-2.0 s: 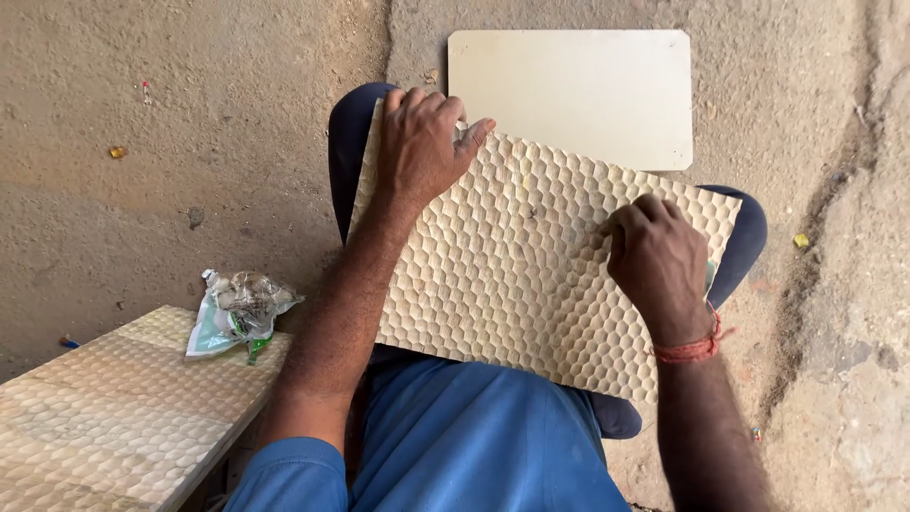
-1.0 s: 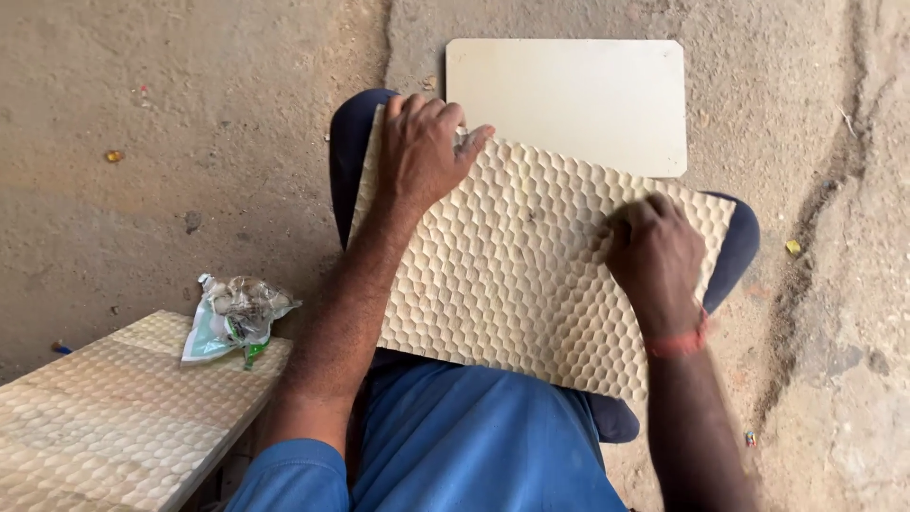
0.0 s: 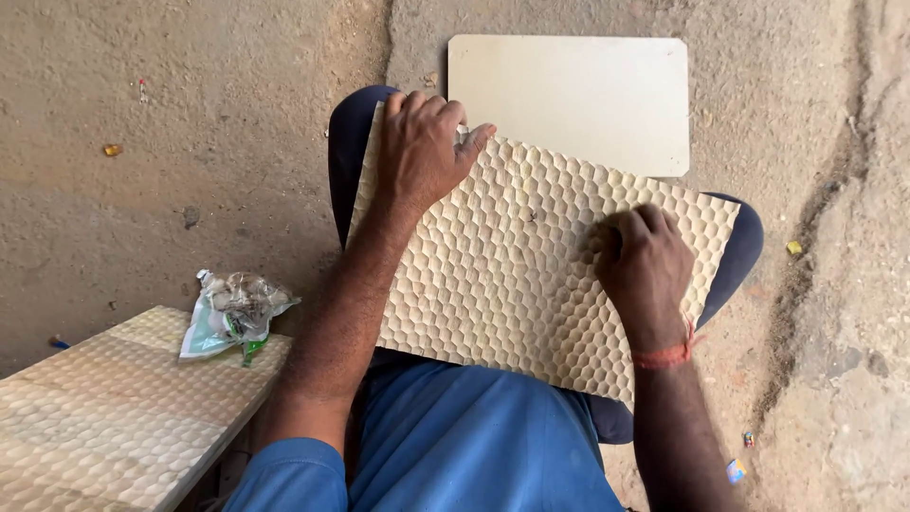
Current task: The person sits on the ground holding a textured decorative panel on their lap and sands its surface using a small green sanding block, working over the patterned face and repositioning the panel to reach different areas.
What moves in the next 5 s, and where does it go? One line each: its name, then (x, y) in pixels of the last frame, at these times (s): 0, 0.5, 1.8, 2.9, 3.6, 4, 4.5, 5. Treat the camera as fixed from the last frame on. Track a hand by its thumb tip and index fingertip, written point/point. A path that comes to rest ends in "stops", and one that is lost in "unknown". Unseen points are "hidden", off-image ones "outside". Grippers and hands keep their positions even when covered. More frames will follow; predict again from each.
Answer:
green sanding pad: hidden (656, 263) hidden (630, 241) (649, 267) (645, 259) (636, 256) (628, 253)
right hand: (603, 223)/(606, 229) (600, 225)/(599, 234) (600, 219)/(601, 224) (598, 221)/(599, 222) (598, 235)/(599, 236) (594, 234)/(593, 232) (590, 238)/(592, 241) (592, 236)/(597, 235)

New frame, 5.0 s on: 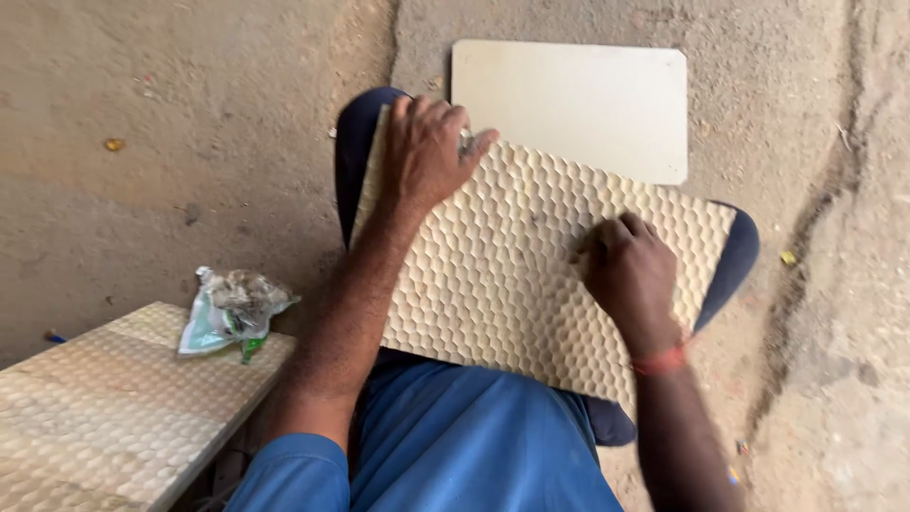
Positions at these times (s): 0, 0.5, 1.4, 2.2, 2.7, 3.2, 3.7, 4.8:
honeycomb-textured wooden panel: (529, 262) (528, 263) (532, 264) (530, 264) (530, 260) (527, 260) (510, 264) (471, 251)
green sanding pad: (627, 257) (619, 254) (628, 262) (636, 278) (648, 273) (637, 291) hidden (622, 287)
left hand: (489, 135)/(454, 127) (492, 137)/(457, 133) (494, 138)/(456, 135) (493, 135)/(457, 130) (495, 137)/(460, 130) (495, 135)/(458, 130) (483, 137)/(451, 127) (445, 140)/(413, 141)
right hand: (592, 239)/(597, 239) (588, 231)/(593, 238) (601, 243)/(606, 241) (591, 242)/(592, 249) (598, 239)/(599, 248) (621, 248)/(619, 245) (594, 258)/(596, 247) (574, 261)/(581, 246)

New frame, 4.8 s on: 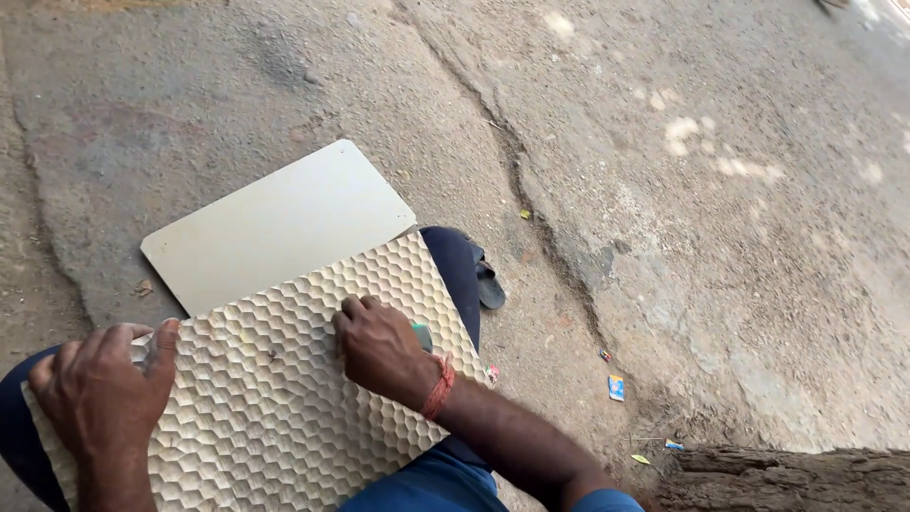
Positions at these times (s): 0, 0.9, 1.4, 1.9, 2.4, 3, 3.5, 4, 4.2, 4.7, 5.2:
honeycomb-textured wooden panel: (277, 398) (273, 394) (317, 379) (318, 379) (317, 380) (317, 381) (320, 383) (320, 383) (318, 378) (317, 383) (315, 386)
left hand: (165, 333)/(136, 354) (149, 347)/(122, 359) (192, 313)/(163, 327) (195, 313)/(165, 327) (197, 313)/(166, 326) (198, 314)/(168, 329) (199, 316)/(171, 328) (197, 317)/(168, 327) stops
right hand: (353, 346)/(351, 329) (350, 352)/(349, 337) (360, 338)/(364, 339) (358, 335)/(361, 339) (378, 319)/(378, 318) (356, 337)/(362, 341) (357, 331)/(365, 331) (359, 341)/(363, 342) (359, 334)/(366, 340) (374, 319)/(373, 314) (365, 329)/(374, 328)

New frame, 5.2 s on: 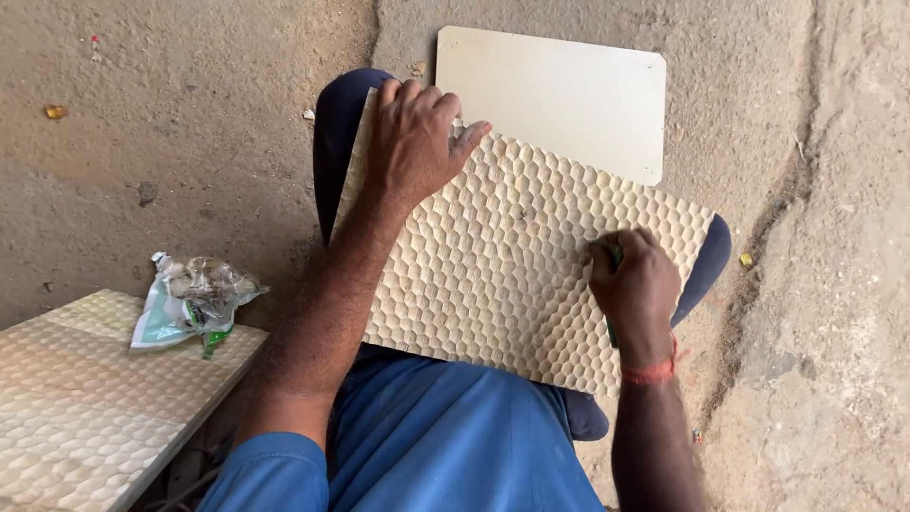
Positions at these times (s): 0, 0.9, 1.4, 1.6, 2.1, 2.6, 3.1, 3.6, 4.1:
green sanding pad: (613, 290) (619, 282) (612, 288) (616, 292) (627, 304) (625, 314) (617, 309) stops
right hand: (591, 248)/(597, 253) (599, 250)/(599, 255) (597, 257)/(598, 263) (603, 252)/(601, 255) (654, 262)/(637, 241) (634, 277)/(625, 269) (611, 261)/(619, 260) (601, 253)/(610, 253) (603, 249)/(610, 252)

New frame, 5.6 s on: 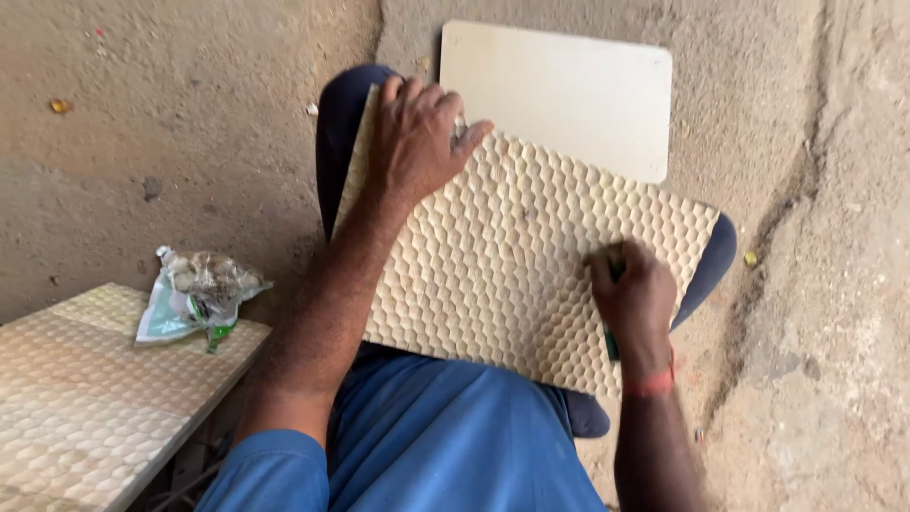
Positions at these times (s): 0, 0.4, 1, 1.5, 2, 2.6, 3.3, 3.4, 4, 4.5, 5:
green sanding pad: (611, 304) (619, 306) (625, 302) (619, 309) (613, 299) (615, 299) (653, 294) (667, 308) (604, 324) (614, 311) (618, 315)
right hand: (593, 251)/(601, 252) (618, 257)/(623, 254) (622, 252)/(625, 249) (609, 253)/(616, 253) (612, 245)/(620, 247) (613, 245)/(618, 246) (665, 240)/(668, 237) (685, 251)/(687, 254) (603, 272)/(612, 273) (615, 257)/(623, 257) (607, 263)/(615, 261)

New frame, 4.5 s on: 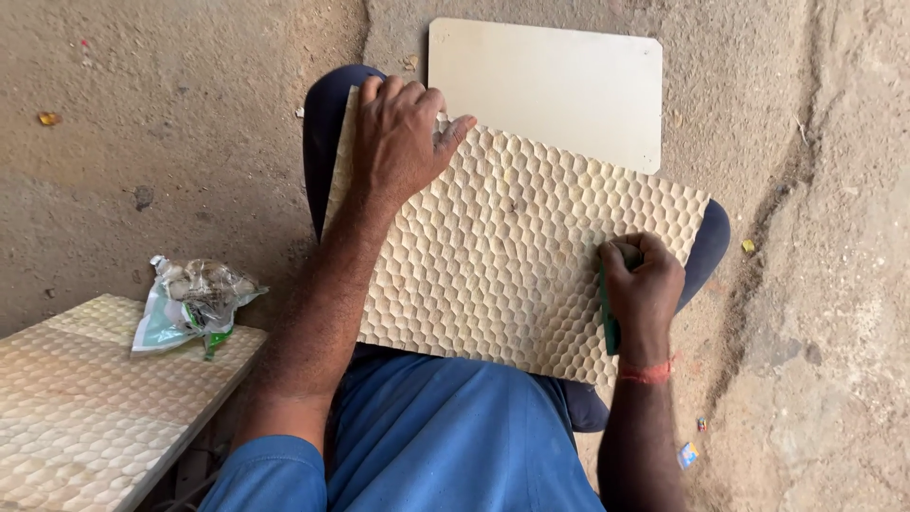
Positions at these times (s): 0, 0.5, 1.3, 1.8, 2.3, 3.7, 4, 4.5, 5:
honeycomb-textured wooden panel: (508, 250) (502, 250) (487, 253) (488, 255) (496, 251) stops
green sanding pad: (610, 302) (613, 305) (609, 293) (606, 308) (615, 297) (609, 308) (602, 298) (595, 309) (589, 303)
right hand: (608, 247)/(616, 247) (600, 253)/(609, 251) (603, 242)/(608, 242) (600, 250)/(607, 250) (605, 244)/(615, 242) (603, 252)/(610, 254) (593, 242)/(598, 243) (587, 251)/(595, 252) (587, 247)/(597, 250)

